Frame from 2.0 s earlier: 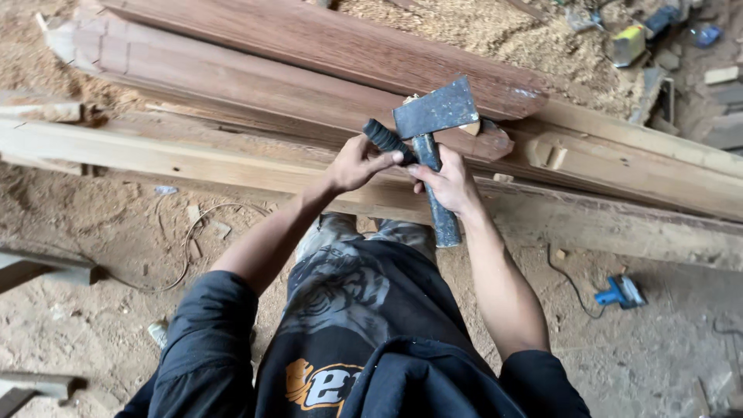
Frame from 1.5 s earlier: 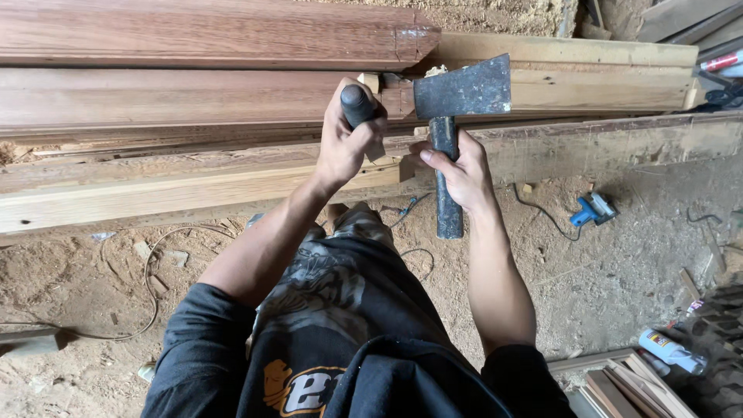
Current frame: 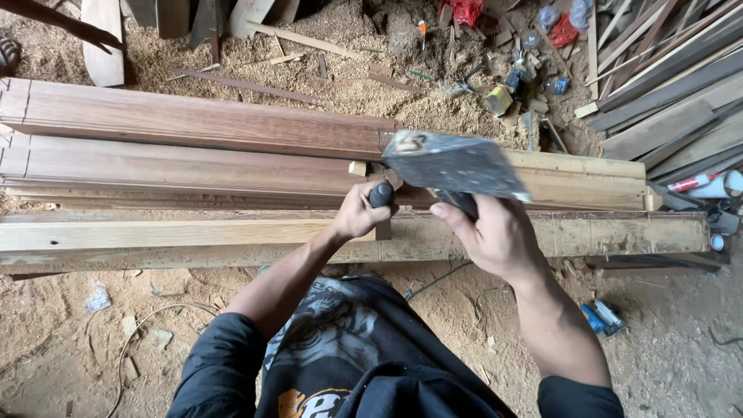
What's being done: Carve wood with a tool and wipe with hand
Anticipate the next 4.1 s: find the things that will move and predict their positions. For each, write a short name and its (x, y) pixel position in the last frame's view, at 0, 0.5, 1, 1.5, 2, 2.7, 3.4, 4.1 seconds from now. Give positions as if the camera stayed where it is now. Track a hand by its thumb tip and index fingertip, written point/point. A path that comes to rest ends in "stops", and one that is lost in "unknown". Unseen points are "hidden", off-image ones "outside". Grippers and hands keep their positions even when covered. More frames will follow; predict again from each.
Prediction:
hatchet with dark handle: (455, 174) (514, 182) (467, 190) (425, 200) (403, 200) (470, 217) (434, 214) (408, 189)
chisel with black handle: (381, 195) (384, 204) (383, 204) (381, 211) (380, 211) (380, 215) stops
left hand: (395, 213)/(391, 208) (395, 218)/(392, 213) (395, 221)/(393, 217) (393, 223)/(389, 219) (388, 226)/(386, 222) (390, 230)/(388, 225) (388, 236)/(386, 231) (372, 250)/(367, 210)
right hand: (415, 203)/(431, 201) (433, 202)/(445, 225) (411, 215)/(429, 231) (418, 208)/(436, 235) (407, 227)/(423, 239) (409, 233)/(419, 233) (411, 225)/(421, 233) (367, 224)/(382, 205)

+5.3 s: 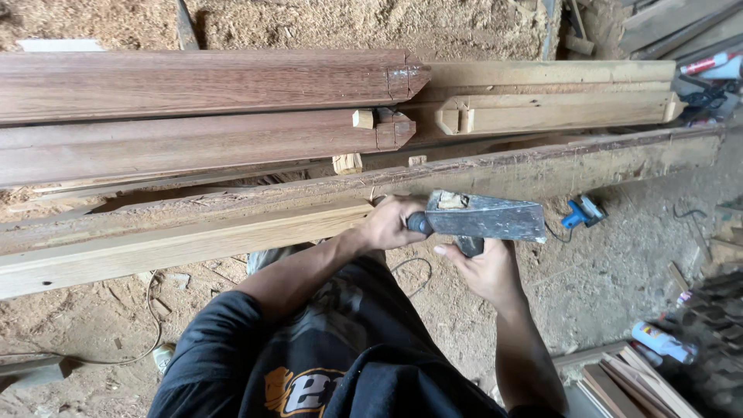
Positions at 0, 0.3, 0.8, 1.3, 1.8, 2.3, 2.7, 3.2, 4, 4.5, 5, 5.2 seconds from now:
hatchet with dark handle: (478, 221) (499, 268) (500, 282) (482, 198) (414, 140) (441, 147) (424, 152) (238, 169) outside outside outside outside
chisel with black handle: (416, 222) (414, 225) (412, 228) (384, 155) (372, 130) (409, 139) (383, 151) (106, 202) outside outside outside outside
left hand: (426, 244)/(425, 228) (432, 235)/(431, 233) (434, 240)/(430, 233) (412, 163)/(402, 161) (380, 127)/(381, 126) (354, 188)/(351, 193) (349, 166)/(332, 119) (120, 199)/(125, 183) outside outside outside outside
right hand: (441, 242)/(454, 237) (470, 283)/(470, 286) (461, 278)/(467, 260) (438, 199)/(436, 218) (390, 152)/(389, 158) (419, 161)/(411, 161) (397, 171)/(390, 173) (194, 193)/(186, 180) outside outside outside outside

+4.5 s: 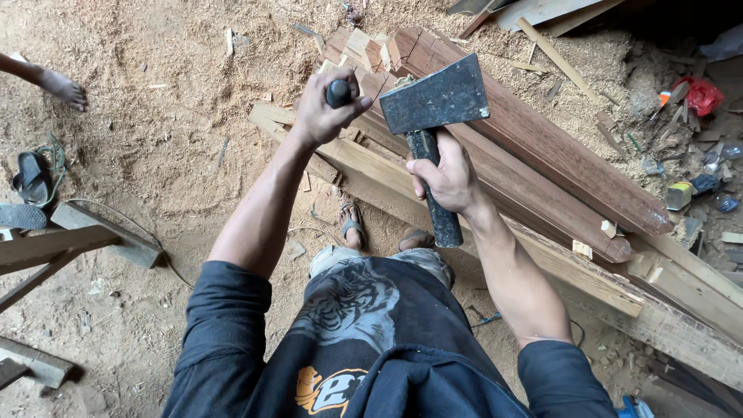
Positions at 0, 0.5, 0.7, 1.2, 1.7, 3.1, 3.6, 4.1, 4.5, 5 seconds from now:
hatchet with dark handle: (432, 114) (419, 89) (406, 85) (406, 85) (407, 78) (355, 67) (360, 86) (374, 78) (346, 112) (408, 71)
chisel with black handle: (338, 93) (337, 97) (340, 103) (331, 94) (333, 91) (339, 103) (333, 108) (342, 114) (330, 102) (315, 89)
left hand: (370, 102)/(350, 103) (364, 109)/(349, 104) (366, 110)/(353, 110) (361, 98)/(347, 102) (365, 95)/(350, 101) (363, 110)/(358, 99) (360, 117)/(351, 114) (359, 122)/(352, 120) (360, 130)/(360, 114) (338, 78)/(337, 89)
right hand: (410, 161)/(414, 152) (395, 141)/(403, 135) (385, 139)/(392, 133) (384, 142)/(392, 135) (385, 139)/(395, 139) (358, 112)/(372, 94) (363, 123)/(386, 122) (372, 114)/(382, 98) (354, 128)/(370, 118) (380, 112)/(402, 117)

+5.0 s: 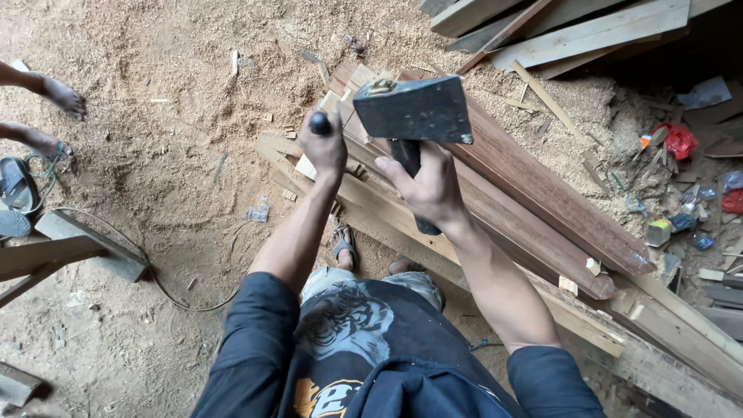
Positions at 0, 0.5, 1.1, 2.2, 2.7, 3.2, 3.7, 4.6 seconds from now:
hatchet with dark handle: (411, 122) (453, 142) (566, 261) (611, 299) (654, 334) (705, 387) outside (733, 416)
chisel with black handle: (319, 124) (392, 141) (529, 240) (578, 284) (627, 312) (687, 364) (724, 393) (730, 391)
pale wooden beam: (447, 244) (447, 244) (479, 261) (647, 368) (623, 362) (667, 365) outside (741, 349)
left hand: (342, 115)/(340, 125) (375, 115)/(396, 126) (425, 260)/(421, 227) (487, 252)/(488, 251) (553, 354)/(584, 331) (593, 360)/(631, 343) (681, 359)/(698, 336) (694, 331)/(709, 314)
right hand: (382, 157)/(403, 163) (421, 168)/(427, 163) (539, 263)/(538, 263) (588, 306)/(587, 307) (631, 335)/(630, 337) (690, 387)/(685, 387) (722, 408)/(716, 411) (728, 405)/(722, 403)

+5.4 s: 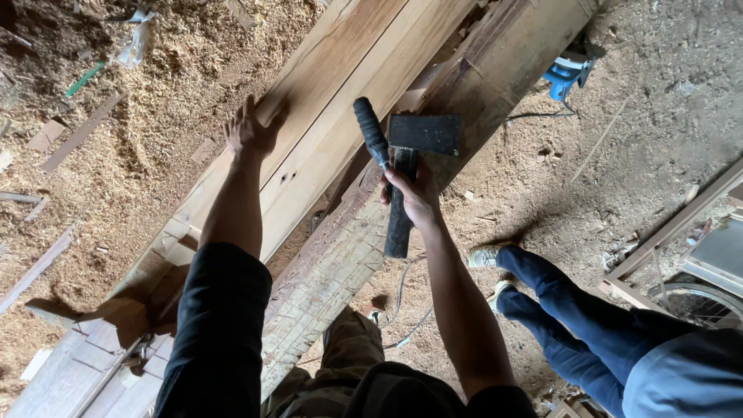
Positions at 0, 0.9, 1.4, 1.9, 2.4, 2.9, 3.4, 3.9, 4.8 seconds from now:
hatchet with dark handle: (414, 151) (114, 367) outside outside outside outside outside outside outside
chisel with black handle: (373, 136) (89, 385) outside outside outside outside outside outside outside
pale wooden beam: (290, 102) (280, 114) stops
reddish wooden beam: (134, 389) (134, 389) (119, 399) outside outside outside outside outside outside
left hand: (290, 118)/(253, 96) outside/(102, 413) outside outside outside outside outside outside outside
right hand: (383, 172)/(389, 169) (127, 395)/(136, 382) outside outside outside outside outside outside outside

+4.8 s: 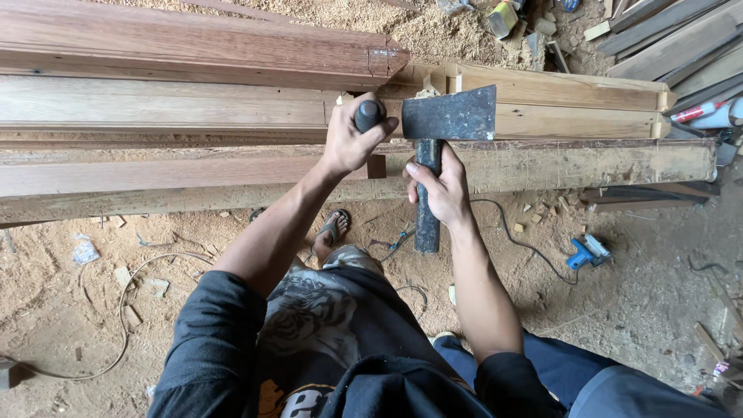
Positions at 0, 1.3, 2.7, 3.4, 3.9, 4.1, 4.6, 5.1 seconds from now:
hatchet with dark handle: (441, 130) (411, 94) (420, 120) (383, 150) (346, 103) (199, 98) outside outside
chisel with black handle: (368, 116) (377, 124) (366, 140) (369, 169) (157, 105) (3, 132) outside outside
left hand: (394, 122)/(381, 125) (395, 138)/(388, 137) (385, 151)/(381, 148) (387, 162)/(385, 150) (134, 72)/(133, 81) outside/(11, 113) outside outside
right hand: (410, 167)/(414, 156) (419, 135)/(437, 139) (406, 147)/(422, 164) (394, 160)/(408, 171) (332, 150)/(348, 145) (210, 155)/(224, 148) outside outside

